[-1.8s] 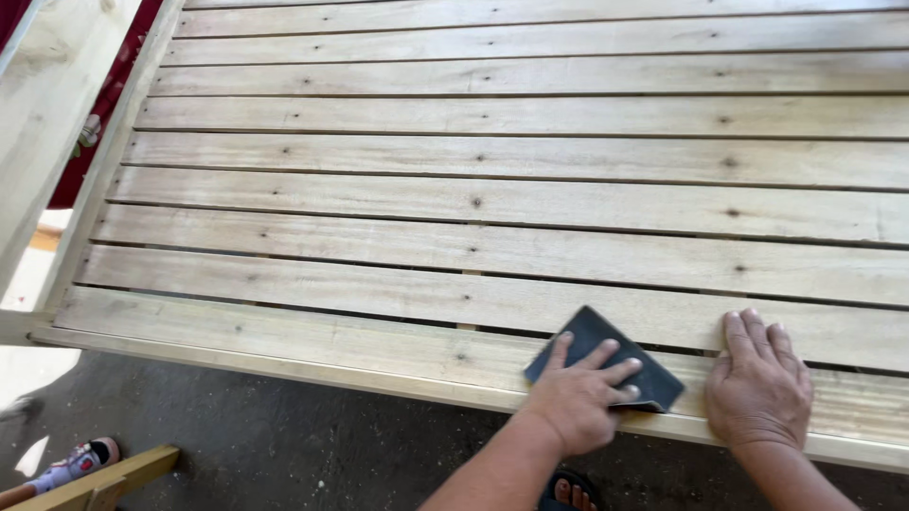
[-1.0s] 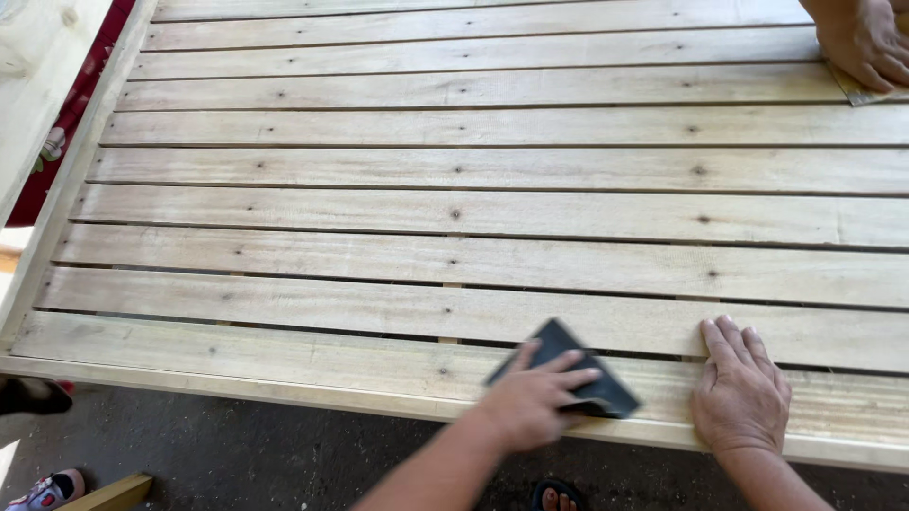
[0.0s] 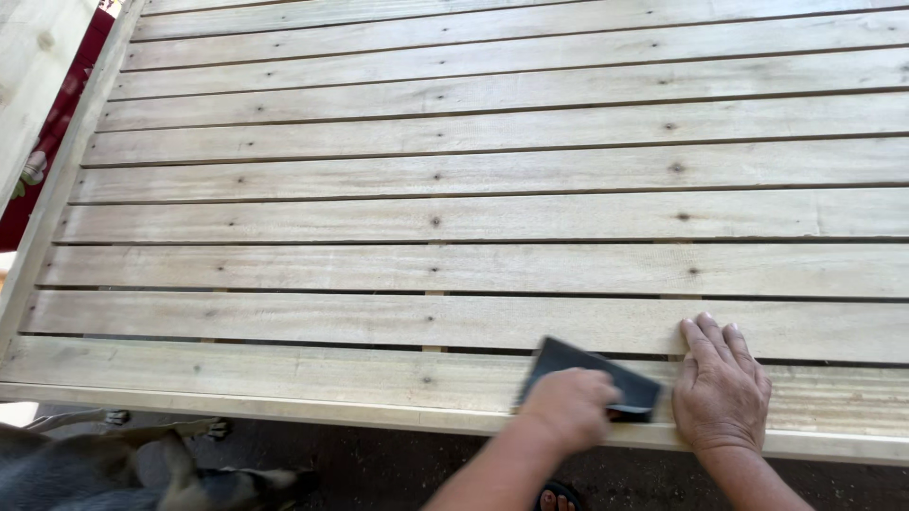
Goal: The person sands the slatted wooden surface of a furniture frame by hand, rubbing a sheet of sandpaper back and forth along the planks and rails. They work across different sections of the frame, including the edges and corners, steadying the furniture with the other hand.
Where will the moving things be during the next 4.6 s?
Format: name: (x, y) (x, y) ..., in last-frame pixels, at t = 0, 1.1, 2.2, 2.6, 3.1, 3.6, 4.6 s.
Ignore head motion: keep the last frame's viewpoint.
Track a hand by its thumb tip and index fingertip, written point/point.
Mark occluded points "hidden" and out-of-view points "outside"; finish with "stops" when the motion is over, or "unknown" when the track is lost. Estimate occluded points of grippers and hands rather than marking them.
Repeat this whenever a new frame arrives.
dark gray sandpaper sheet: (585, 380) (460, 322) (533, 383) (673, 382) (692, 386) (608, 384) (638, 382)
left hand: (592, 420)/(611, 412) (488, 326)/(483, 338) (527, 423)/(566, 422) (663, 438)/(728, 427) (682, 437)/(748, 435) (612, 434)/(660, 401) (626, 431)/(700, 444)
right hand: (688, 352)/(688, 322) (683, 358)/(681, 331) (832, 391)/(905, 363) (846, 405)/outside (855, 396)/(899, 385) (838, 388)/(877, 375) (848, 384)/(866, 380)

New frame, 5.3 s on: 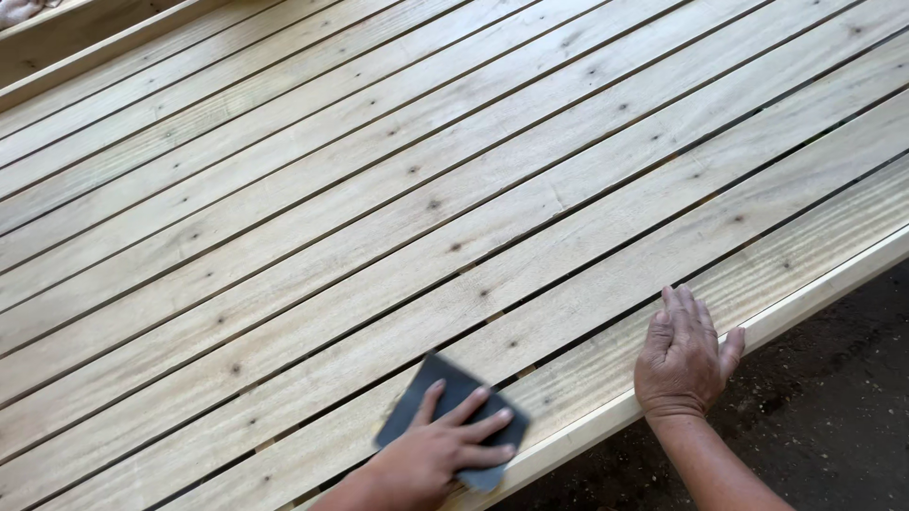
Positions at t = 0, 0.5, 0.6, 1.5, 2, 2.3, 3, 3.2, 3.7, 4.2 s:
dark gray sandpaper sheet: (452, 423) (577, 350) (535, 378) (537, 377) (517, 388) (614, 318) (633, 314) (535, 380) (580, 363) (638, 306)
left hand: (455, 468)/(518, 456) (586, 399)/(648, 378) (541, 429)/(597, 404) (572, 428)/(607, 393) (543, 428)/(585, 383) (641, 357)/(670, 309) (645, 360)/(686, 322) (575, 428)/(597, 399) (600, 415)/(630, 374) (645, 353)/(687, 317)
right hand: (661, 308)/(669, 288) (663, 317)/(671, 285) (683, 305)/(691, 273) (722, 256)/(748, 226) (706, 267)/(734, 238) (722, 269)/(741, 239) (741, 287)/(758, 258) (741, 286)/(755, 260) (753, 284)/(768, 260) (757, 283)/(772, 261)

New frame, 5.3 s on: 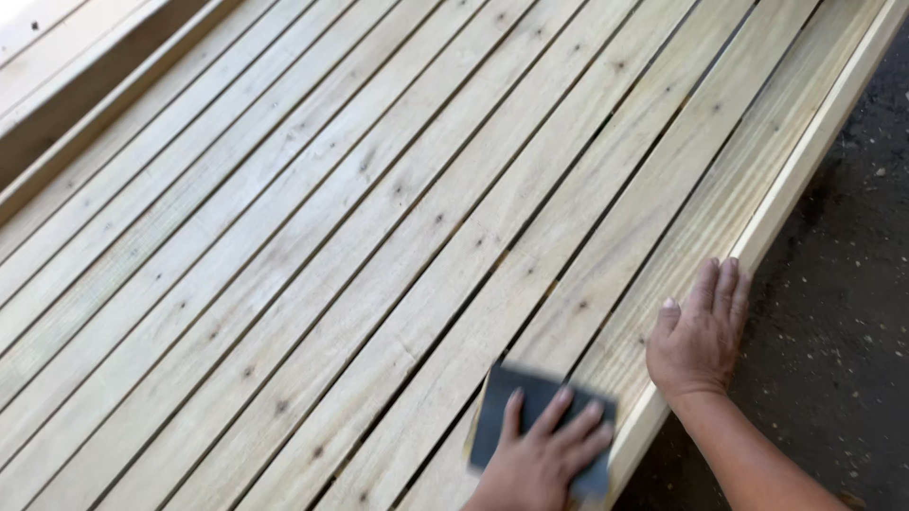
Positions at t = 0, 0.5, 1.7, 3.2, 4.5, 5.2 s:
dark gray sandpaper sheet: (541, 429) (511, 452) (537, 390) (650, 239) (696, 189) (703, 182)
left hand: (574, 486)/(600, 435) (551, 507)/(573, 474) (586, 441)/(601, 402) (681, 284)/(710, 230) (722, 225)/(752, 183) (729, 217)/(761, 170)
right hand: (665, 299)/(718, 256) (659, 265)/(681, 222) (665, 236)/(665, 194) (708, 193)/(703, 153) (754, 134)/(743, 114) (782, 96)/(764, 78)

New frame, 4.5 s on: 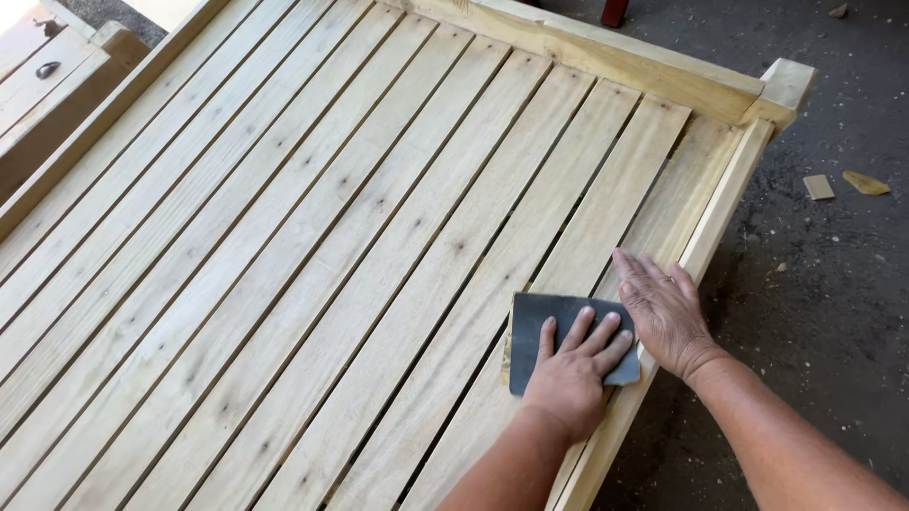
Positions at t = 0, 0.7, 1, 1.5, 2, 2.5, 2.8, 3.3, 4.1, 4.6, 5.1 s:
dark gray sandpaper sheet: (571, 343) (581, 330) (538, 388) (545, 375) (575, 311) (610, 226) (546, 320) (539, 320) (599, 213) (602, 211) (607, 202)
left hand: (596, 388)/(624, 339) (607, 372)/(636, 319) (576, 434)/(600, 389) (588, 399)/(607, 353) (603, 332)/(618, 283) (645, 248)/(654, 202) (579, 346)/(582, 299) (587, 340)/(600, 308) (649, 217)/(646, 210) (643, 216)/(652, 200) (659, 198)/(659, 196)
right hand: (623, 285)/(620, 249) (648, 244)/(638, 212) (656, 222)/(642, 191) (671, 189)/(652, 164) (672, 185)/(651, 161) (698, 155)/(676, 139) (698, 145)/(673, 138) (699, 143)/(680, 133) (715, 135)/(701, 123) stops

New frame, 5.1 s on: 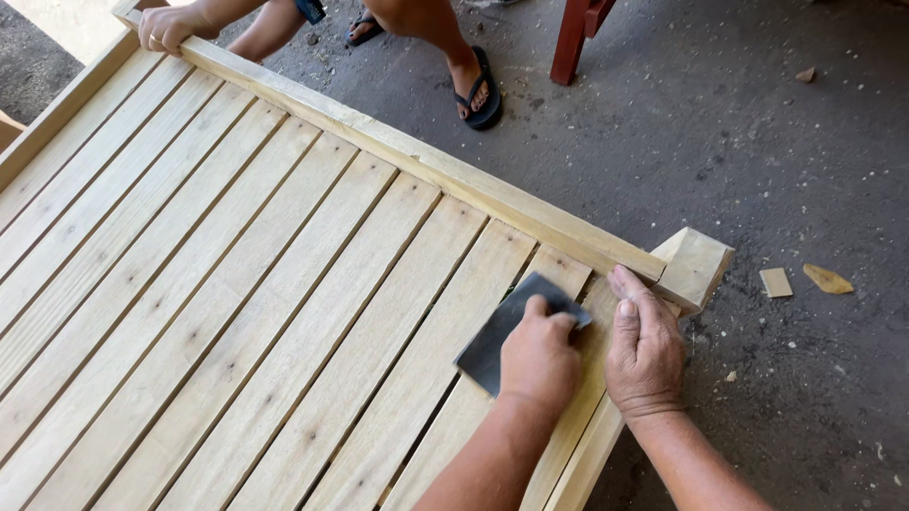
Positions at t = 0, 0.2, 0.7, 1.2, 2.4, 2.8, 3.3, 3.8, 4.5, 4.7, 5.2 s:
dark gray sandpaper sheet: (521, 335) (545, 304) (547, 303) (502, 369) (522, 330) (538, 309) (521, 337) (516, 337) (498, 369) (470, 418) (410, 405)
left hand: (577, 337)/(579, 331) (598, 297)/(594, 296) (606, 296)/(599, 301) (552, 379)/(559, 369) (579, 320)/(578, 317) (603, 289)/(586, 285) (578, 327)/(578, 323) (572, 334)/(575, 326) (546, 364)/(551, 358) (519, 414)/(523, 410) (453, 384)/(462, 369)

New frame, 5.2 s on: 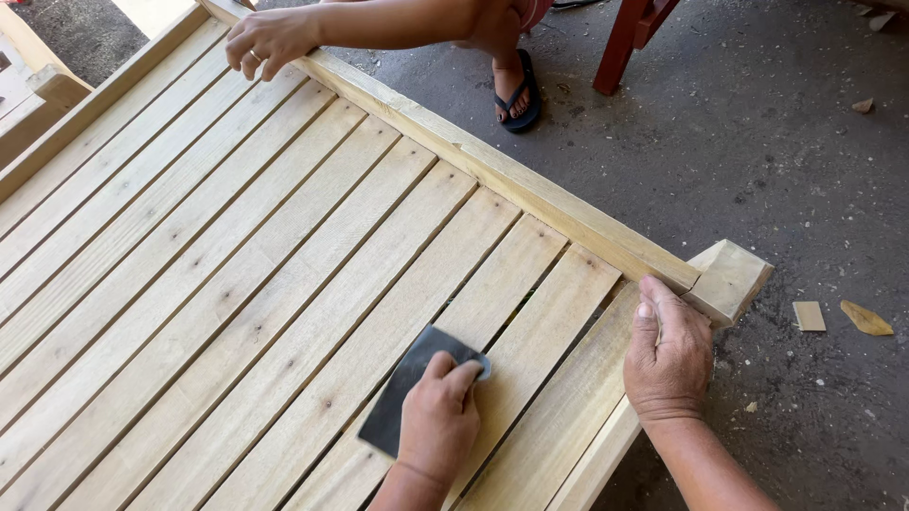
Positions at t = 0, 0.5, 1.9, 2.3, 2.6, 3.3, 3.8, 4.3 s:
dark gray sandpaper sheet: (423, 392) (512, 275) (416, 405) outside outside outside outside outside
left hand: (468, 376)/(479, 362) (556, 271)/(564, 268) (466, 398)/(468, 392) outside outside outside outside outside
right hand: (643, 301)/(646, 280) (640, 308)/(647, 283) (573, 332)/(592, 294) (458, 455)/(483, 405) outside/(422, 462) outside/(422, 462) outside/(422, 491) outside/(422, 483)

